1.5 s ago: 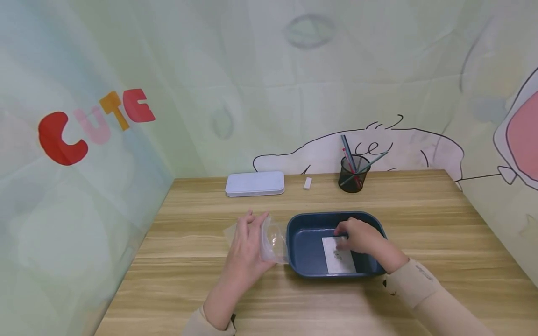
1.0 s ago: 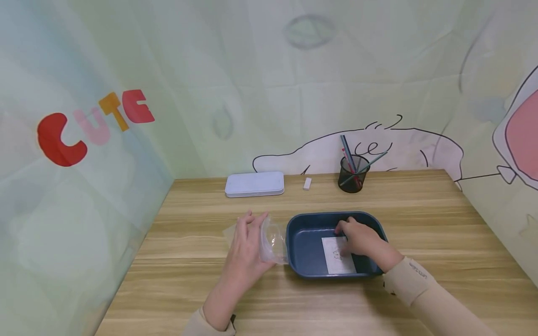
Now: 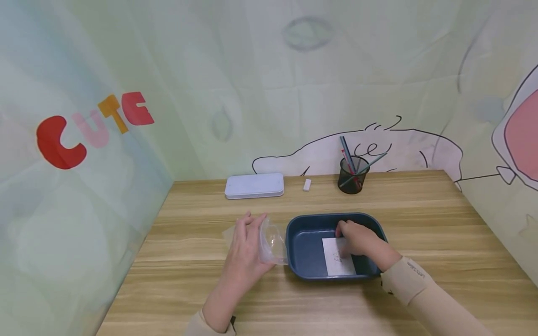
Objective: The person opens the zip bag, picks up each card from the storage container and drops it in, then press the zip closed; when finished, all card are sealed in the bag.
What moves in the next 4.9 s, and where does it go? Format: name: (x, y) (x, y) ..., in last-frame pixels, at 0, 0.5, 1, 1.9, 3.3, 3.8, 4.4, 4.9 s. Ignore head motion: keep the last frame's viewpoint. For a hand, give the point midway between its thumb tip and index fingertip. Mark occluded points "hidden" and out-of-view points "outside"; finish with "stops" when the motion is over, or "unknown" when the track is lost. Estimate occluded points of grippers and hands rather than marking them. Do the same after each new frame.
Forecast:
white butterfly card: (338, 256) (338, 255) (336, 254) (334, 250) (299, 230) (299, 230) (291, 236) (281, 237)
right hand: (329, 244) (328, 245) (325, 243) (326, 231) (311, 230) (310, 230) (302, 233) (290, 236)

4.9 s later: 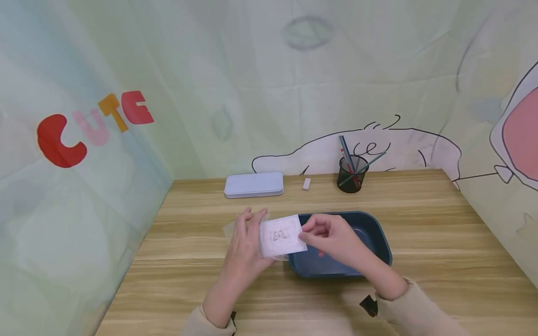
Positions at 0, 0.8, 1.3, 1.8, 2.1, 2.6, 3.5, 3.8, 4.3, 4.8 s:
clear plastic zip bag: (258, 237) (260, 237) (262, 239) (266, 242) (269, 238) (274, 235) (284, 253) (289, 253) (293, 255) (293, 253)
white butterfly card: (281, 235) (269, 239) hidden hidden hidden hidden hidden hidden hidden hidden
left hand: (262, 231) (265, 231) (269, 233) (277, 236) (271, 231) (269, 224) (267, 223) (274, 234) (281, 235) (281, 232)
right hand: (290, 235) (266, 243) (265, 245) (267, 249) (275, 231) (269, 236) (281, 226) (284, 228) (286, 232) (287, 233)

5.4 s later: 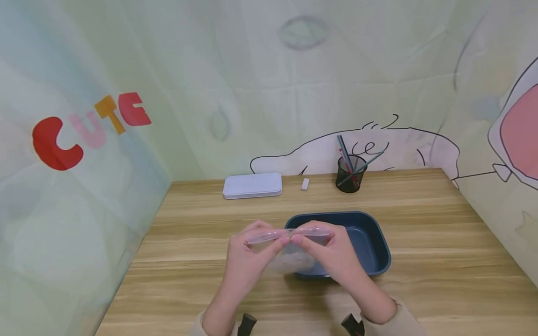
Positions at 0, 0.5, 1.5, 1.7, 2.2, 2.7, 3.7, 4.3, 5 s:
clear plastic zip bag: (289, 252) (289, 254) (289, 253) (288, 253) (288, 250) (286, 249) (287, 249) (285, 251) (269, 251)
left hand: (277, 234) (277, 235) (275, 237) (272, 238) (260, 236) (249, 235) (242, 235) (242, 233) (239, 220)
right hand: (283, 236) (283, 236) (285, 236) (291, 236) (300, 232) (306, 230) (310, 228) (306, 230) (290, 232)

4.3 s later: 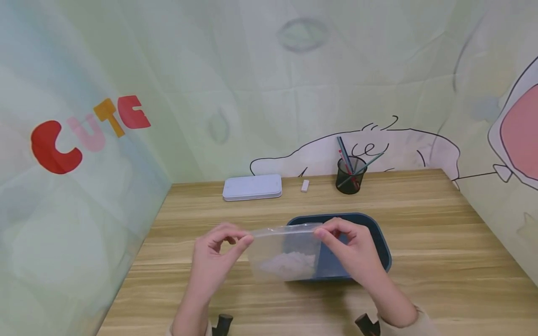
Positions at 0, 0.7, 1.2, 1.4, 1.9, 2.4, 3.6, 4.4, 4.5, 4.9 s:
clear plastic zip bag: (284, 254) (269, 254) (268, 255) (264, 252) (259, 248) (257, 248) (254, 253) (256, 261) (256, 262) (259, 266)
white butterfly card: hidden hidden (267, 274) (264, 269) (259, 264) (260, 257) (254, 260) (257, 268) stops
left hand: (241, 236) (238, 223) (233, 218) (228, 215) (220, 211) (218, 211) (227, 219) (229, 227) (230, 228) (232, 232)
right hand: (306, 233) (289, 234) (276, 257) (272, 267) (276, 279) (278, 256) (269, 277) (281, 288) stops

